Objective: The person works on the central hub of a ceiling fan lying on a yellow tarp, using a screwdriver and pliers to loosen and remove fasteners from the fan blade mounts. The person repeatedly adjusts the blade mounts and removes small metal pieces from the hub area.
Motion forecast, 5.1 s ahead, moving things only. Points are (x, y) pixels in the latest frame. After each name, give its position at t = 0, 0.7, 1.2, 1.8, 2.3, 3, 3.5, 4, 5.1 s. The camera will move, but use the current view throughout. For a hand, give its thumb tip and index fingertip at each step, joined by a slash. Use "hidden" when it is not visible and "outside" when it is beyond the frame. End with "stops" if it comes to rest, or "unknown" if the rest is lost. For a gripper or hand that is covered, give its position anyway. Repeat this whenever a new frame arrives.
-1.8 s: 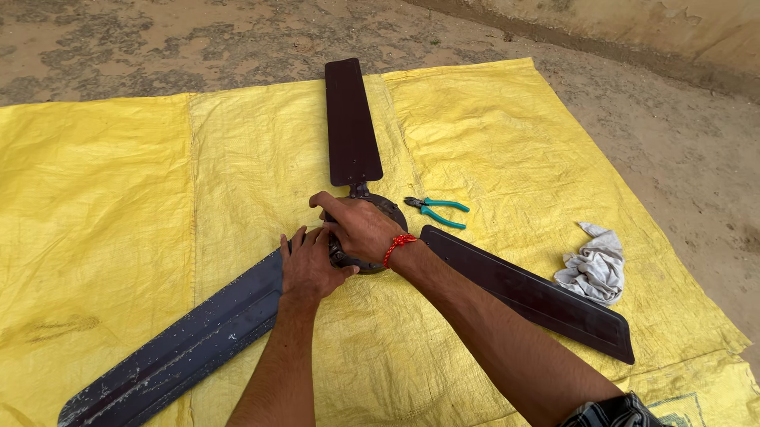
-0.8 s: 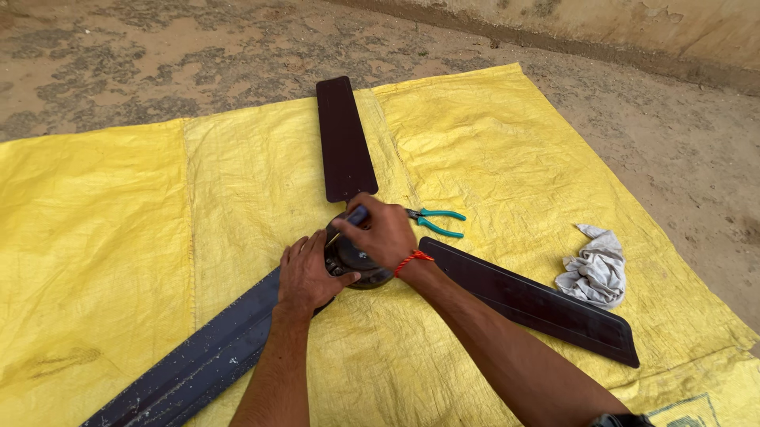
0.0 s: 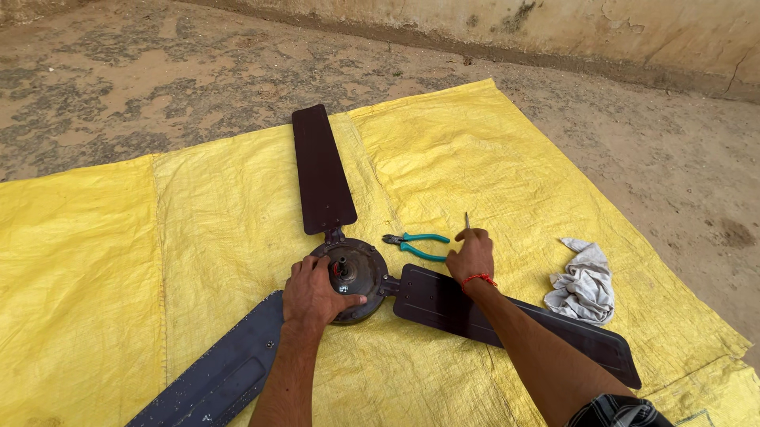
teal-handled pliers: (416, 244) (408, 233) (395, 249) (403, 246) (397, 242) (398, 240) (398, 241) (393, 250) (402, 250)
right hand: (449, 256)/(457, 243) (416, 249)/(425, 236) (399, 263)/(403, 258) (428, 257)/(410, 246) (433, 248)/(403, 242) (432, 243)/(395, 240) (430, 245)/(409, 239) (425, 269)/(409, 248) (423, 257)/(376, 250)

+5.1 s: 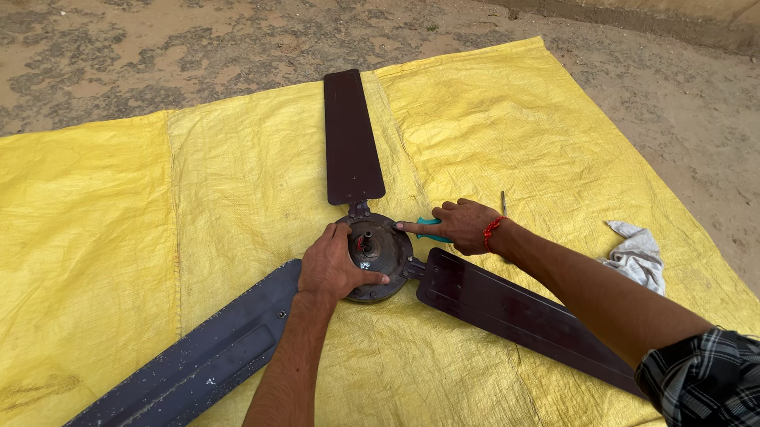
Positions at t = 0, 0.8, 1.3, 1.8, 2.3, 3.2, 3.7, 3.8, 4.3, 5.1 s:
teal-handled pliers: (427, 229) (392, 245) (423, 236) (405, 264) (420, 236) (418, 228) (420, 218) (422, 218) (405, 240) (419, 232)
right hand: (448, 236)/(398, 226) (387, 272)/(394, 228) (419, 244)/(399, 226) (395, 248)/(404, 235) (434, 244)/(395, 227) (420, 241)/(392, 216) (433, 235)/(397, 225) (430, 237)/(395, 226) (412, 250)/(404, 224) (424, 238)/(398, 224)

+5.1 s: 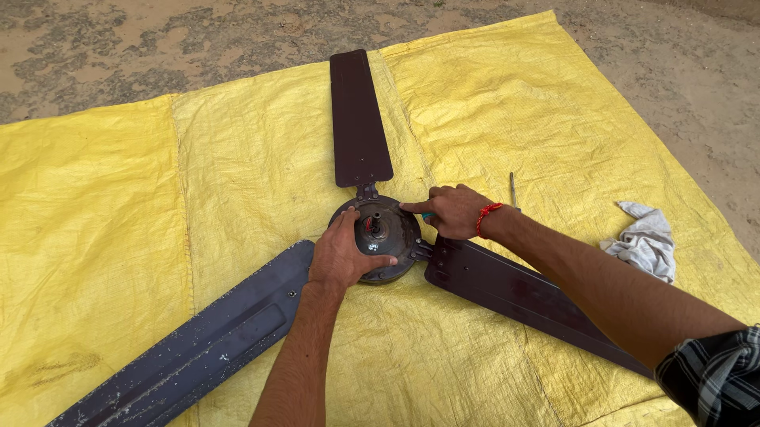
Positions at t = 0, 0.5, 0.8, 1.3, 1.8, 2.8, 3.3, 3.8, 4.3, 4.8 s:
teal-handled pliers: (426, 216) (406, 222) (420, 217) (409, 224) (424, 212) (422, 214) (419, 221) (421, 215) (416, 238) (423, 212)
right hand: (431, 222)/(405, 208) (402, 224)/(405, 205) (423, 225)/(400, 208) (413, 233)/(405, 201) (426, 218)/(400, 203) (425, 221)/(399, 203) (421, 228)/(400, 201) (422, 222)/(399, 203) (411, 226)/(406, 210) (428, 216)/(401, 203)

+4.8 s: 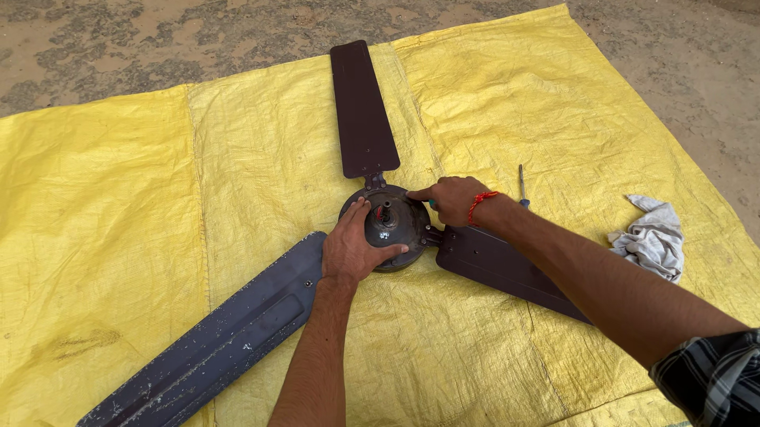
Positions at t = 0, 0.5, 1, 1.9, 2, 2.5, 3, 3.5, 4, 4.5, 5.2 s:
teal-handled pliers: (432, 204) (420, 212) (418, 208) (434, 222) (435, 212) (441, 213) (425, 201) (452, 216) (481, 238) (476, 233) (463, 236)
left hand: (408, 254)/(365, 204) (407, 252)/(365, 202) (408, 256)/(365, 207) (406, 256)/(363, 206) (407, 255)/(364, 205) (409, 255)/(367, 201) (409, 254)/(366, 202) (408, 259)/(365, 205) (410, 251)/(363, 201) (413, 245)/(360, 204) (417, 241)/(359, 199)
right hand: (437, 208)/(410, 195) (430, 220)/(410, 192) (432, 218)/(409, 198) (418, 208)/(413, 194) (420, 205)/(409, 189) (427, 218)/(410, 195) (426, 205)/(415, 184) (457, 237)/(437, 204) (489, 251)/(501, 238) (468, 233)/(480, 247) (490, 262)/(451, 210)

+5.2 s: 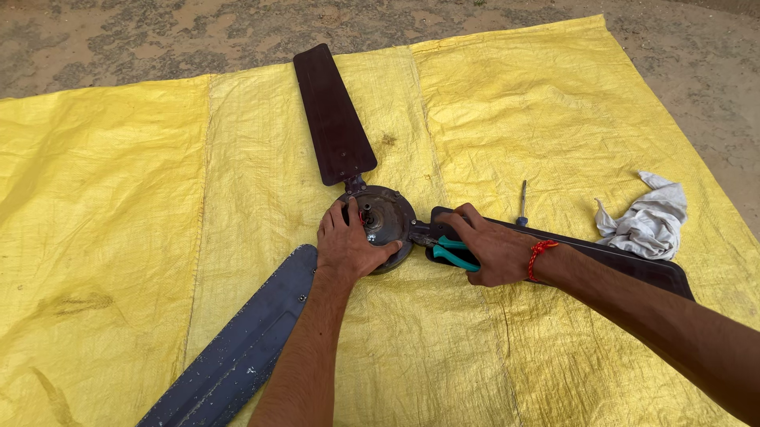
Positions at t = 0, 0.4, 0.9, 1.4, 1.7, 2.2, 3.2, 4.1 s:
teal-handled pliers: (445, 249) (445, 246) (444, 246) (418, 259) (447, 243) (434, 260) (424, 265) (447, 249)
left hand: (402, 247)/(350, 199) (403, 254)/(351, 199) (396, 274)/(355, 194) (396, 275)/(354, 194) (397, 274)/(354, 192) (396, 272)/(355, 192) (396, 273)/(357, 192) (402, 272)/(362, 193)
right hand: (470, 279)/(438, 221) (455, 269)/(428, 230) (451, 265)/(424, 234) (419, 288)/(419, 244) (459, 270)/(427, 241) (450, 284)/(426, 248) (426, 288)/(420, 249) (458, 272)/(433, 235)

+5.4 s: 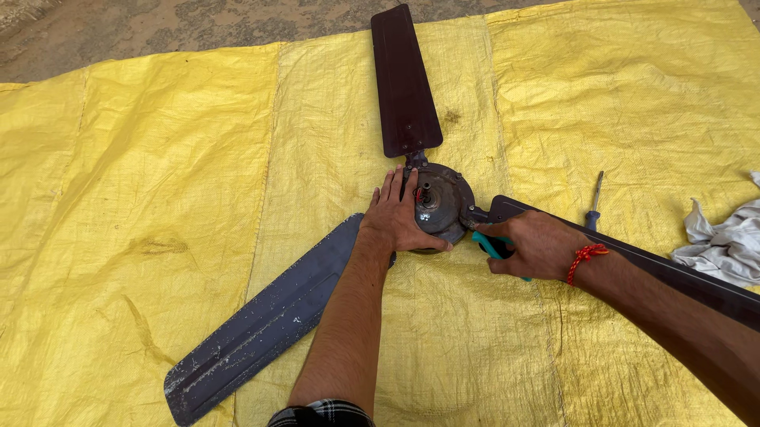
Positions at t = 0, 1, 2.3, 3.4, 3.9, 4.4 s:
teal-handled pliers: (489, 243) (490, 245) (483, 255) (464, 252) (503, 217) (500, 221)
right hand: (493, 270)/(478, 229) (498, 270)/(481, 232) (478, 274)/(477, 240) (451, 258)/(469, 238) (513, 234)/(488, 200) (518, 236)/(491, 206)

